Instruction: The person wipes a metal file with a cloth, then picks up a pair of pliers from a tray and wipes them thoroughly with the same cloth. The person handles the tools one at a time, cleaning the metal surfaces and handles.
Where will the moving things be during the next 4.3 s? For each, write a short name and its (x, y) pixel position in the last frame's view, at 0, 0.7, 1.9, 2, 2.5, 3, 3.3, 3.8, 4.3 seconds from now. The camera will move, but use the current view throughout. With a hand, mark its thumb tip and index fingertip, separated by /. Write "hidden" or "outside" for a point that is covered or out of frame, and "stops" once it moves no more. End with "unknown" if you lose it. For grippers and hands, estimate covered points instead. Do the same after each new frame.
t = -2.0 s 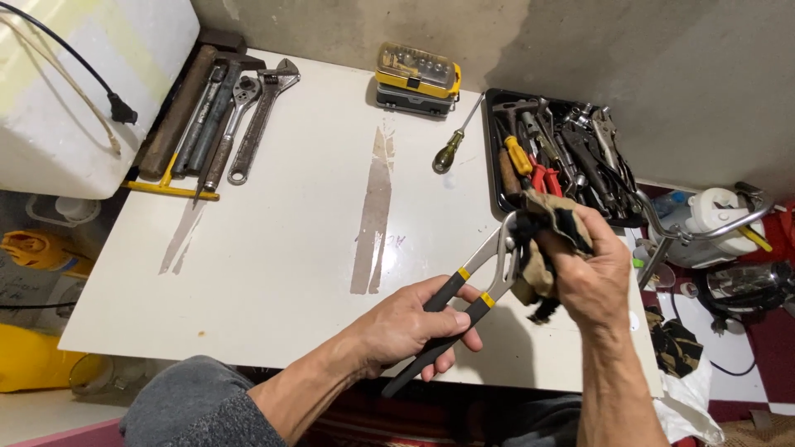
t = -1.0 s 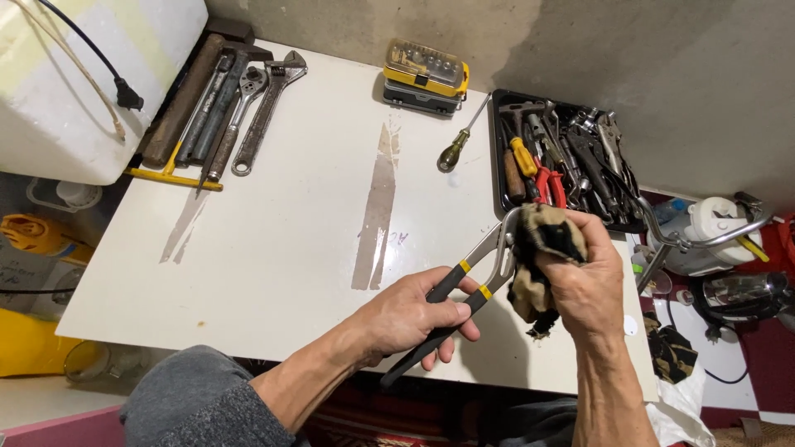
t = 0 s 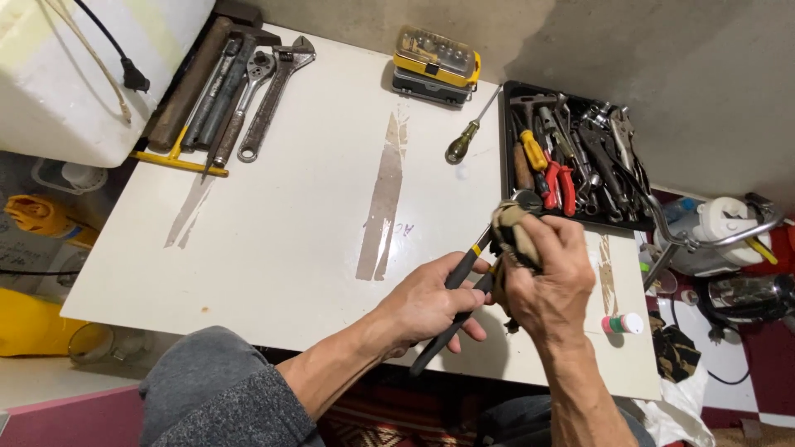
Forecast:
groove-joint pliers with black and yellow handles: (481, 267) (477, 266) (478, 250) (485, 248) (478, 255) (474, 249) (469, 248) (475, 254) (475, 255)
black and tan camouflage cloth: (513, 243) (503, 244) (494, 285) (487, 298) (499, 302) (504, 271) (490, 281) (517, 254) (509, 255)
left hand: (481, 294)/(489, 272) (476, 292)/(484, 269) (466, 286)/(465, 237) (461, 297)/(464, 236) (479, 323)/(456, 286) (479, 304)/(462, 277) (477, 301)/(459, 278) (476, 305)/(466, 284) (473, 303)/(467, 286)
right hand: (511, 248)/(513, 224) (497, 239)/(496, 231) (508, 230)/(504, 226) (487, 237)/(491, 238) (497, 242)/(498, 234) (507, 245)/(509, 227) (492, 255)/(496, 242) (508, 230)/(527, 209) (496, 236)/(501, 215)

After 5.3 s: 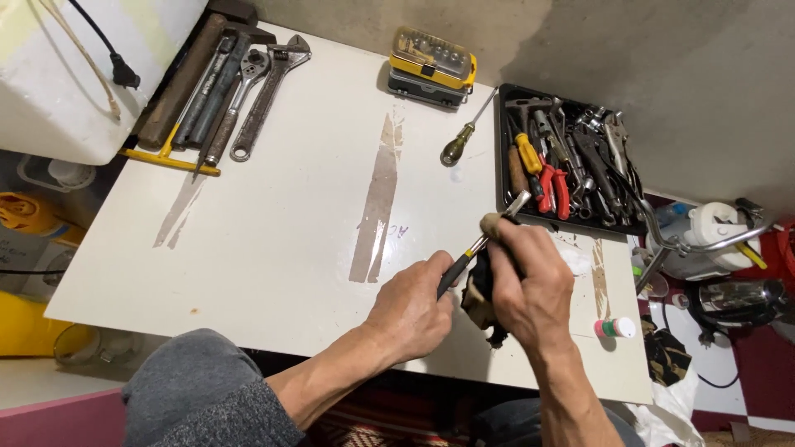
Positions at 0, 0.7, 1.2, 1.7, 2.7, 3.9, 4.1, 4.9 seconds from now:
black and tan camouflage cloth: (483, 283) (482, 285) (492, 288) (513, 292) (509, 291) (484, 290) (487, 287) (490, 275)
right hand: (493, 243)/(485, 221) (496, 247)/(488, 223) (506, 245)/(503, 218) (524, 245)/(521, 225) (525, 237)/(529, 220) (489, 253)/(484, 242) (486, 255)/(481, 243) (503, 244)/(502, 234)

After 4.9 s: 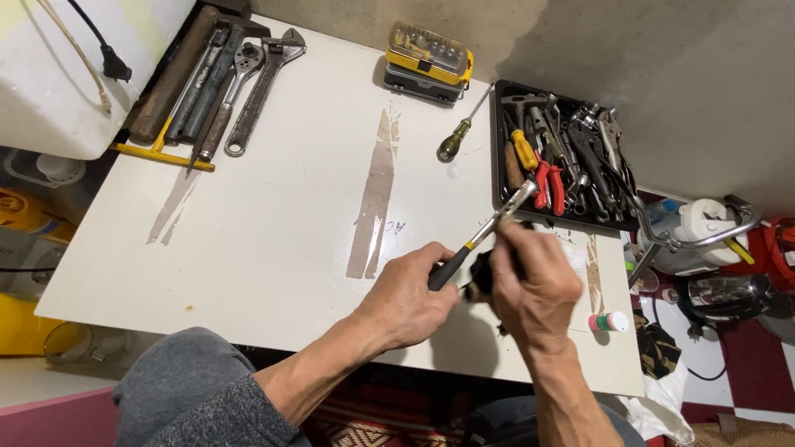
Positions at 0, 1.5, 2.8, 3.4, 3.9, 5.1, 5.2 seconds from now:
groove-joint pliers with black and yellow handles: (470, 247) (474, 236) (481, 268) (485, 278) (484, 272) (473, 248) (476, 245)
black and tan camouflage cloth: (488, 271) (494, 300) (517, 278) (530, 273) (543, 273) (504, 300) (517, 290)
left hand: (455, 292)/(456, 272) (480, 260)/(482, 264) (475, 297)/(479, 289) (477, 311)/(480, 304) (483, 309)/(486, 298) (439, 242)/(448, 253) (433, 242)/(442, 253)
right hand: (501, 240)/(501, 230) (501, 250)/(507, 235) (538, 229)/(538, 218) (554, 229)/(558, 218) (555, 227)/(562, 216) (488, 283)/(503, 260) (493, 284)/(504, 259)

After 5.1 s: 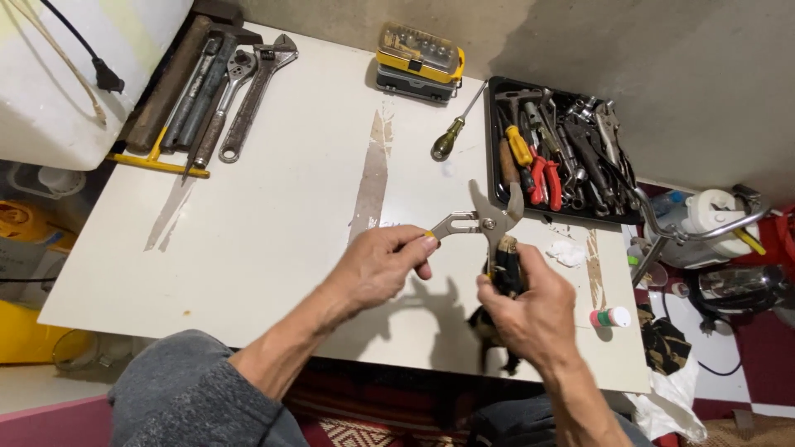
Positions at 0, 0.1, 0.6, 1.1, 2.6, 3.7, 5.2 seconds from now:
groove-joint pliers with black and yellow handles: (466, 247) (469, 243) (457, 254) (441, 257) (429, 257) (424, 246) (437, 257)
black and tan camouflage cloth: (499, 298) (512, 288) (468, 310) (471, 315) (472, 287) (486, 288) (480, 286)
left hand: (430, 241)/(440, 253) (423, 241)/(433, 253) (451, 244)/(456, 269) (463, 257)/(445, 243) (444, 258)/(446, 267) (440, 246)/(444, 257) (452, 263)/(456, 265)
right hand: (483, 282)/(497, 258) (487, 283)/(498, 257) (450, 280)/(464, 275) (453, 283)/(460, 267) (481, 247)/(483, 231) (496, 236)/(501, 226) (494, 237)/(493, 228)

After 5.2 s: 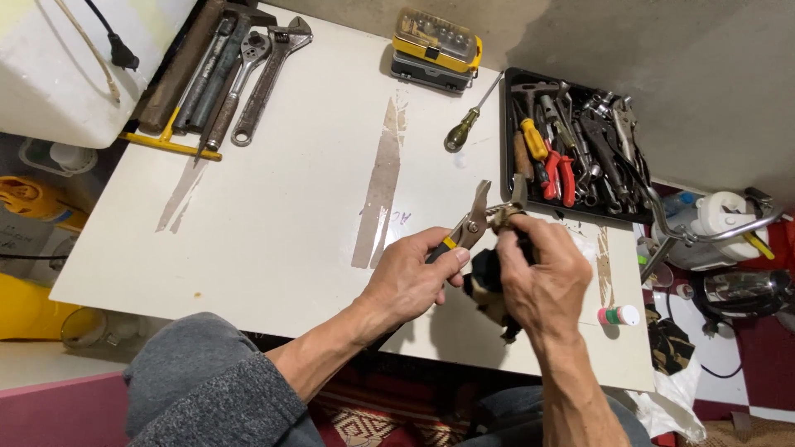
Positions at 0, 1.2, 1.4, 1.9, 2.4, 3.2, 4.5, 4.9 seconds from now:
groove-joint pliers with black and yellow handles: (448, 248) (454, 253) (448, 250) (447, 249) (445, 254) (450, 260) (450, 281) (435, 261)
black and tan camouflage cloth: (491, 279) (498, 276) (515, 266) (515, 262) (513, 262) (509, 279) (512, 302) (532, 279)
left hand: (464, 255)/(468, 257) (472, 258)/(472, 269) (467, 252)/(467, 264) (467, 256)/(464, 266) (475, 268)/(467, 253) (467, 257)/(459, 285) (469, 290)/(470, 299) (461, 265)/(466, 256)
right hand: (507, 230)/(507, 222) (520, 225)/(521, 212) (539, 221)/(544, 207) (551, 217)/(554, 203) (547, 216)/(551, 206) (523, 232)/(519, 219) (519, 250)/(524, 238) (567, 229)/(578, 213)

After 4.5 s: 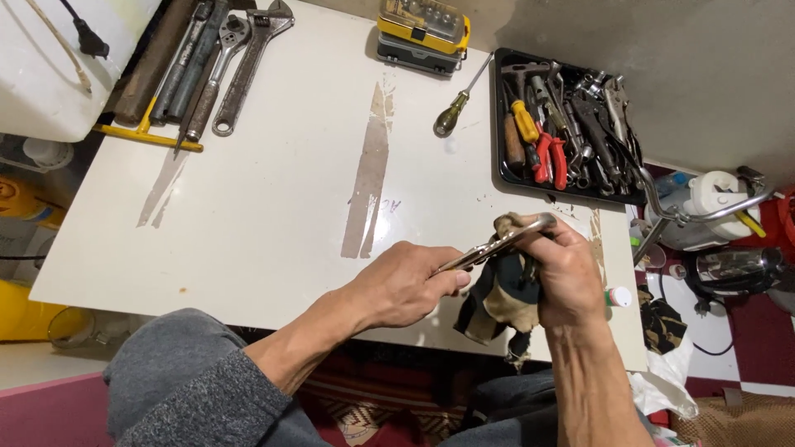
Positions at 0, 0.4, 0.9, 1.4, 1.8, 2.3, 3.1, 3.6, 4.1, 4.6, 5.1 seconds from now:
groove-joint pliers with black and yellow handles: (442, 268) (427, 249) (427, 254) (428, 264) (429, 274) (431, 270) (423, 271) (415, 266) (430, 265) (426, 266) (429, 276)
black and tan camouflage cloth: (506, 288) (525, 264) (506, 226) (499, 200) (486, 235) (502, 230) (494, 253) (541, 222) (500, 238) (504, 218) (509, 245)
left hand: (461, 277)/(463, 286) (452, 251)/(458, 243) (463, 250)/(460, 230) (464, 264)/(457, 242) (466, 280)/(457, 255) (469, 276)/(465, 249) (453, 285)/(447, 256) (445, 276)/(444, 253) (446, 275)/(442, 247) (458, 265)/(452, 251) (467, 272)/(468, 277)
right hand: (512, 235)/(516, 223) (560, 212)/(571, 196) (525, 222)/(534, 203) (534, 205)/(536, 191) (501, 230)/(500, 207) (521, 204)/(522, 190) (486, 221)/(482, 204) (568, 187)/(575, 184) (499, 202)/(504, 180) (520, 199)/(534, 164) (522, 197)/(530, 183)

